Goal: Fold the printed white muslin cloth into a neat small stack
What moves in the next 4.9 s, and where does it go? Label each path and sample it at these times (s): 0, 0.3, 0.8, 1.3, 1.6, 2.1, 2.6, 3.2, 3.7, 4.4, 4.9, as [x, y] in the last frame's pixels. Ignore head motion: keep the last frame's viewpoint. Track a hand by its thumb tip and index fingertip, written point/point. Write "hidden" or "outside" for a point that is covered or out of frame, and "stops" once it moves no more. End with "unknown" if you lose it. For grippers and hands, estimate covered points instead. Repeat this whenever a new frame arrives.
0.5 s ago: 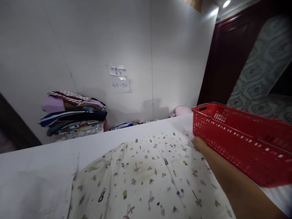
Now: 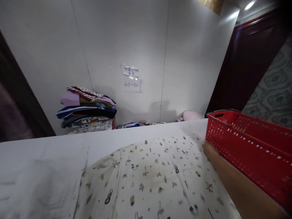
white printed muslin cloth: [153, 181] [147, 195] outside outside outside outside outside outside outside hidden outside
right hand: [203, 146]/[204, 144] [201, 161]/[201, 154] outside unknown

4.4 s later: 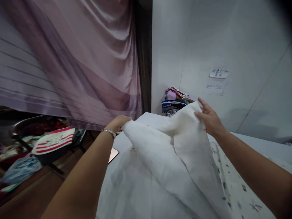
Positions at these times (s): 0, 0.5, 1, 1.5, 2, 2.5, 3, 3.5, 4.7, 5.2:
white printed muslin cloth: [192, 167] [212, 176] [206, 175] [209, 182] [216, 195] [221, 202] [223, 201] [225, 203] [185, 185] [173, 171]
left hand: [134, 117]/[132, 120] [125, 152]/[124, 148] unknown
right hand: [194, 113]/[198, 100] [165, 179]/[163, 163] [156, 194]/[151, 196] [171, 169]/[167, 169] [179, 166]/[175, 164] [158, 192]/[154, 194] [160, 196]/[153, 196] [160, 201]/[153, 201] [154, 135]/[153, 136] [145, 133]/[146, 131]

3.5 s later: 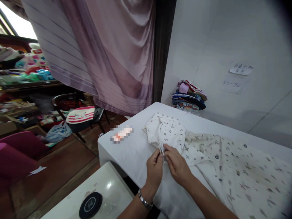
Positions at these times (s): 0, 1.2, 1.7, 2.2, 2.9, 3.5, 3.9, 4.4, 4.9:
white printed muslin cloth: [217, 163] [187, 156] [176, 150] [179, 135] [168, 138] [190, 144] [199, 154] [200, 154] [196, 150]
left hand: [164, 154]/[166, 148] [163, 164]/[166, 160] unknown
right hand: [168, 158]/[163, 158] [164, 120]/[163, 121] [155, 118]/[156, 116] [179, 82]/[179, 83] [160, 95]/[161, 92] [166, 166]/[161, 160] [165, 166]/[163, 168] [165, 167]/[164, 172] [150, 153]/[149, 153]

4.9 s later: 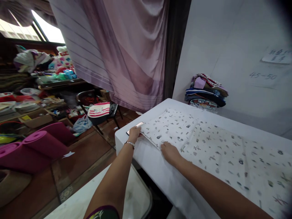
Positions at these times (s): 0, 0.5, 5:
white printed muslin cloth: [217, 151] [215, 149] [277, 185]
right hand: [164, 149]/[163, 150] [162, 150]/[160, 152] outside

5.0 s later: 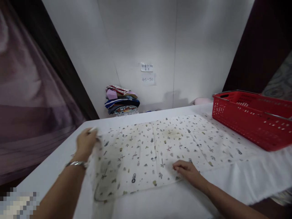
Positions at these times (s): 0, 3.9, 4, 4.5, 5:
white printed muslin cloth: [160, 149] [188, 138] [188, 139] [188, 137] [190, 138]
right hand: [176, 167]/[174, 169] [253, 149]/[255, 149] [253, 149]/[254, 149] [232, 154]/[224, 149] [222, 158]/[217, 156]

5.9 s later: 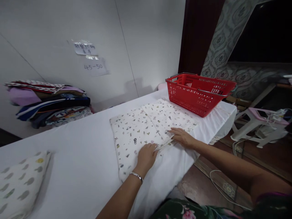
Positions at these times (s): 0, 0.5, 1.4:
left hand: [157, 150]/[156, 147] [157, 152]/[158, 148] [150, 158]/[156, 150]
right hand: [174, 139]/[171, 140] [176, 141]/[173, 142] [167, 149]/[164, 150]

